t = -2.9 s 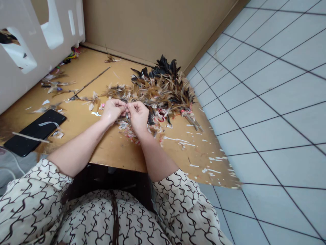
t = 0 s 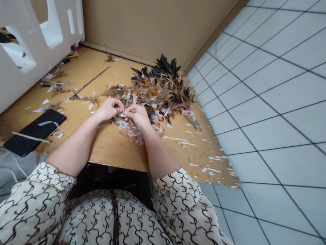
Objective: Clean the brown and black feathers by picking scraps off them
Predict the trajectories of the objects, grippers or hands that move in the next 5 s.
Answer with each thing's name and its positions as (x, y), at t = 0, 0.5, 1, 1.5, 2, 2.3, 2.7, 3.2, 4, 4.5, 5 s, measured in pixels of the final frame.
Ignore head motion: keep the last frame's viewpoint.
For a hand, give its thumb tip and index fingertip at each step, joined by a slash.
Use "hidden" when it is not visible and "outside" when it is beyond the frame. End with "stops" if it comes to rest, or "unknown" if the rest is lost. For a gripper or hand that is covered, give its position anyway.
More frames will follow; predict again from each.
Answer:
left hand: (122, 112)/(123, 112) (124, 114)/(124, 114) (121, 116)/(125, 110) (121, 114)/(123, 110) (124, 114)/(124, 109) (124, 114)/(125, 107) (123, 113)/(125, 106) (124, 111)/(125, 106) (124, 113)/(125, 106) (127, 112)/(128, 108) (129, 111)/(128, 109)
right hand: (122, 112)/(125, 112) (124, 114)/(127, 112) (123, 114)/(126, 111) (121, 114)/(126, 111) (123, 114)/(126, 111) (123, 113)/(126, 110) (124, 113)/(126, 111) (123, 113)/(127, 110) (125, 112)/(126, 111) (129, 112)/(126, 110) (129, 111)/(127, 109)

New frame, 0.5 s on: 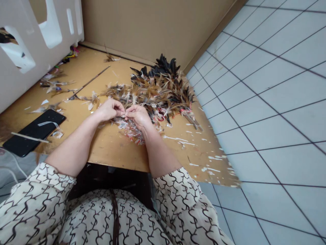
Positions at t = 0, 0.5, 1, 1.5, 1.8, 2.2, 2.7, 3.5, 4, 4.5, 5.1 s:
left hand: (123, 114)/(123, 114) (121, 116)/(125, 110) (120, 114)/(122, 110) (123, 114)/(124, 109) (123, 114)/(124, 107) (123, 113)/(125, 106) (124, 111)/(125, 106) (123, 113)/(125, 106) (127, 112)/(128, 108) (128, 111)/(128, 109) (124, 109)/(126, 110)

